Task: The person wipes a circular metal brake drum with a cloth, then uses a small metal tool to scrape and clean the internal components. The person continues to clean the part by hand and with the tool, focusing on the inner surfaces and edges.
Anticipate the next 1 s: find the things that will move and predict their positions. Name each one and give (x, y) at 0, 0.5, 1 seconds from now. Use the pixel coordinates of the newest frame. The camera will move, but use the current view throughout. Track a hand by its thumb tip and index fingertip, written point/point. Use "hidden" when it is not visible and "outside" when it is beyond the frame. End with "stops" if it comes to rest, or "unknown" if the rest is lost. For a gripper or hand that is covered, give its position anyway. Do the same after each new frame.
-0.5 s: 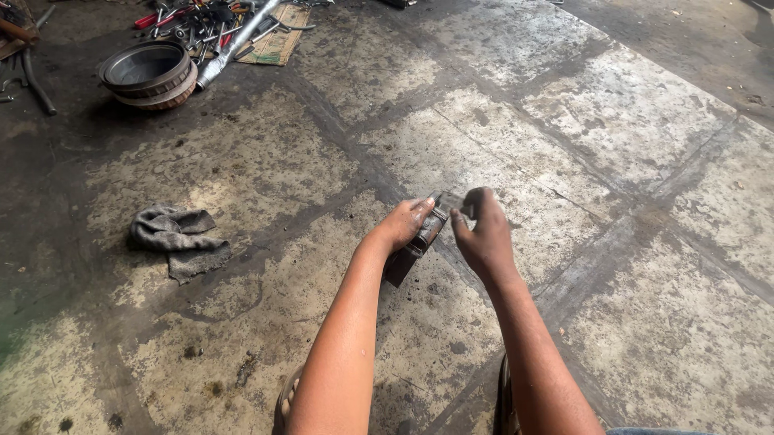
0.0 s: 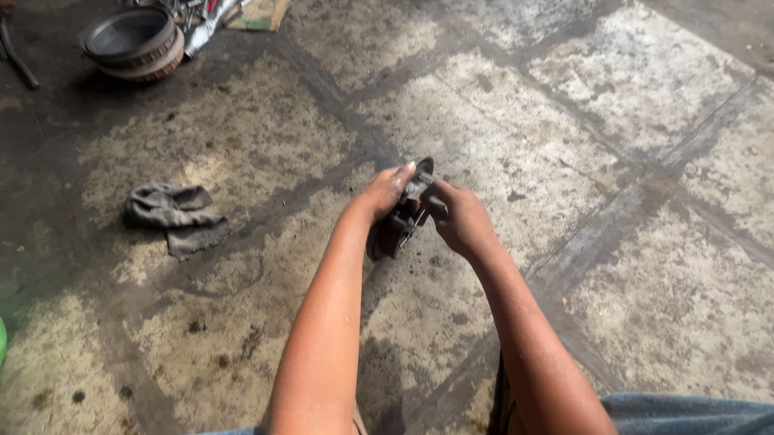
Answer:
dark metal brake assembly: (404, 213) (397, 226) (402, 225)
left hand: (412, 162)/(420, 176) (420, 180)/(424, 197) (425, 181)/(427, 195)
right hand: (434, 210)/(424, 194) (410, 211)/(402, 205) (413, 221)/(405, 215)

